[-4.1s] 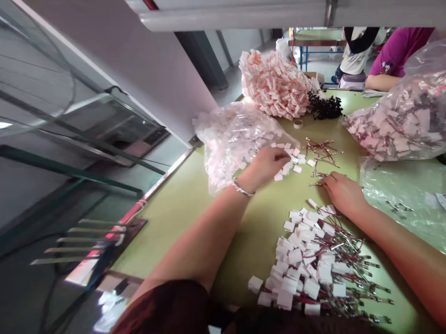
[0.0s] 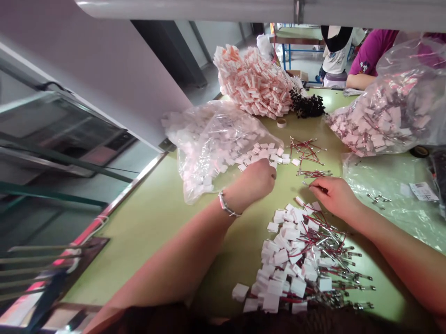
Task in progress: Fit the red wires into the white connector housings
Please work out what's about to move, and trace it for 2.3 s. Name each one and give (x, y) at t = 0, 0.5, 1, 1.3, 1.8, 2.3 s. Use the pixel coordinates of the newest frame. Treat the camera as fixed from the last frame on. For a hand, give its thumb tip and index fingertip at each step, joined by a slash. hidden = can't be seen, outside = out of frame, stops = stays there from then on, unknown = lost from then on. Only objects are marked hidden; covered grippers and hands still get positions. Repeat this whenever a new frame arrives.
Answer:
white connector housing: hidden hidden hidden hidden (294, 175) (305, 189)
left hand: (269, 180)/(273, 186) (277, 170)/(275, 171) (268, 163)/(269, 159) (275, 165)/(276, 162) (292, 171)/(290, 181) (304, 186)/(297, 197)

